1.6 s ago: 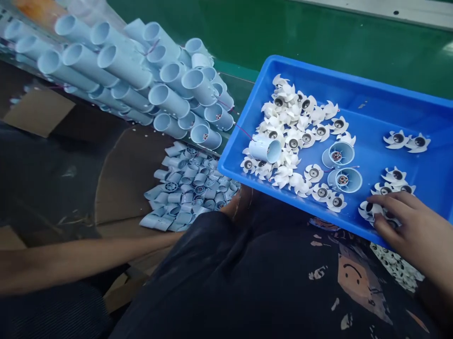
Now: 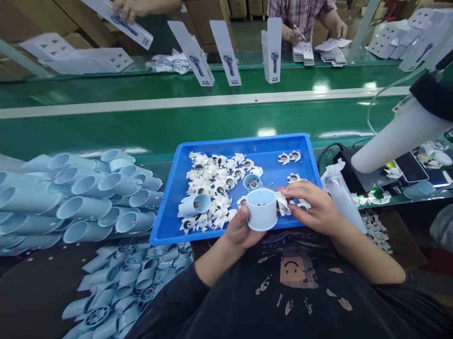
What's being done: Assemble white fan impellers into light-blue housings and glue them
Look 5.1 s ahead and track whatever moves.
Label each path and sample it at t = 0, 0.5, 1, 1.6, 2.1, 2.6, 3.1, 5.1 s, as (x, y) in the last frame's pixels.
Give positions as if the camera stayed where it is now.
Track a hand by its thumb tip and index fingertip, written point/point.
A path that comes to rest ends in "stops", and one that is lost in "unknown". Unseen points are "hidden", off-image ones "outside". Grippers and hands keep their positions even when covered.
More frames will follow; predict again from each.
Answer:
light-blue fan housing: (261, 209) (263, 212) (264, 219) (269, 215) (265, 204) (268, 210) (270, 217) (312, 207)
white fan impeller: (282, 202) (299, 203) (271, 218) (272, 215) (270, 208) (272, 210) (270, 218) (269, 200)
left hand: (244, 204)/(275, 189) (264, 235)/(267, 197) (279, 234)/(278, 198) (278, 222)/(276, 193) (271, 209)/(275, 192) (276, 216)/(274, 191) (277, 221)/(275, 199) (262, 193)/(280, 181)
right hand: (289, 205)/(280, 199) (300, 209)/(293, 199) (280, 218)/(270, 214) (275, 220)/(273, 207) (273, 220)/(274, 212) (278, 214)/(280, 220) (264, 216)/(256, 191) (299, 216)/(317, 224)

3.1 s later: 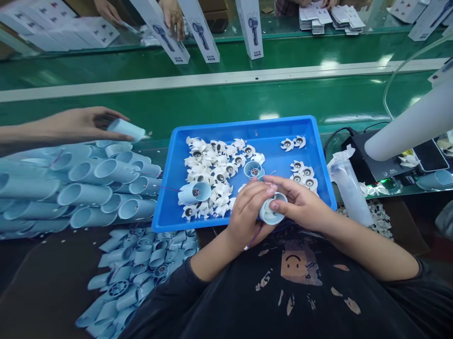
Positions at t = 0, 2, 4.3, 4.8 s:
light-blue fan housing: (273, 208) (320, 199) hidden hidden
white fan impeller: (273, 209) (272, 190) hidden hidden
left hand: (280, 212)/(279, 190) (264, 182)/(284, 170) unknown
right hand: (266, 207)/(258, 179) (305, 208)/(327, 220) (288, 203)/(280, 194) (305, 168)/(302, 164)

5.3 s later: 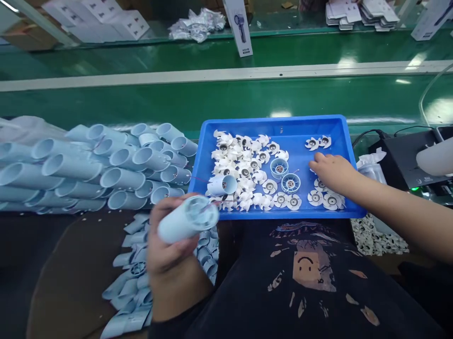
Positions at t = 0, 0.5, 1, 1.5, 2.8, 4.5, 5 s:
light-blue fan housing: hidden (275, 199) (288, 208) (292, 213) hidden hidden hidden
white fan impeller: (317, 167) (313, 167) (294, 211) hidden hidden hidden hidden
right hand: (322, 168)/(314, 167) (316, 165)/(315, 162) (300, 210)/(291, 206) (291, 212)/(292, 217) (329, 164)/(302, 169) (315, 192)/(308, 186) (317, 197)/(308, 186)

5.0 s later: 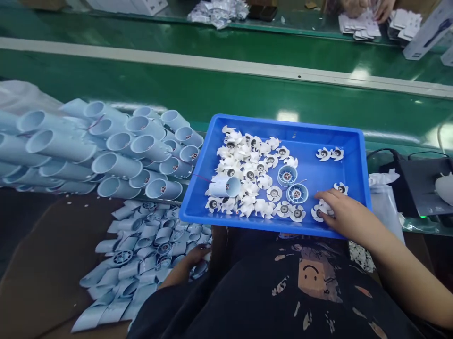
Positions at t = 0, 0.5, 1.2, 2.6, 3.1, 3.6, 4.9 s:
light-blue fan housing: hidden hidden (304, 219) (326, 223) (323, 222) (321, 222) hidden
right hand: (322, 212)/(314, 198) (325, 205)/(316, 191) (326, 212)/(316, 200) (327, 220)/(322, 228) (370, 186)/(332, 183) (328, 191)/(308, 196) unknown

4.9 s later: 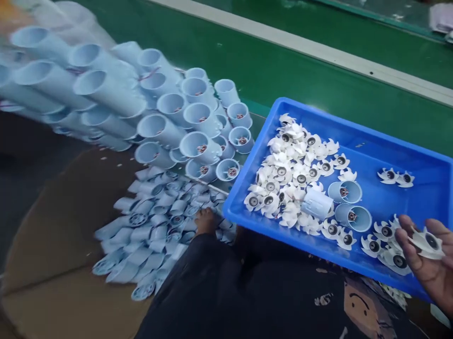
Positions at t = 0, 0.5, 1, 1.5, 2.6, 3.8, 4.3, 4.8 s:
white fan impeller: hidden (404, 235) (419, 259) (416, 247) (359, 296) hidden (443, 247) (446, 253)
light-blue fan housing: hidden hidden hidden (409, 328) (347, 283) (392, 269) (435, 252) (421, 255)

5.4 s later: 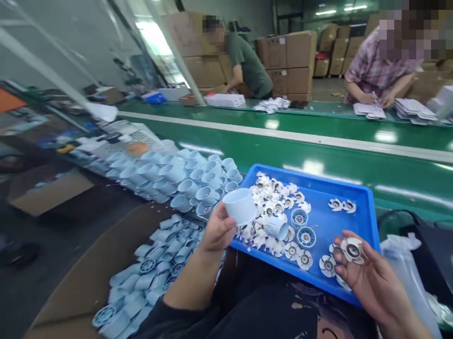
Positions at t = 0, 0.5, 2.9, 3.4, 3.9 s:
white fan impeller: (352, 250) (345, 247) (328, 237) (324, 241) (324, 261)
light-blue fan housing: (239, 207) (226, 181) hidden hidden hidden
left hand: (233, 218)/(237, 196) (223, 189)/(226, 171) unknown
right hand: (361, 242)/(344, 233) (348, 239)/(337, 229) (332, 228)/(321, 226) (330, 252)/(317, 234) (330, 267)/(325, 253)

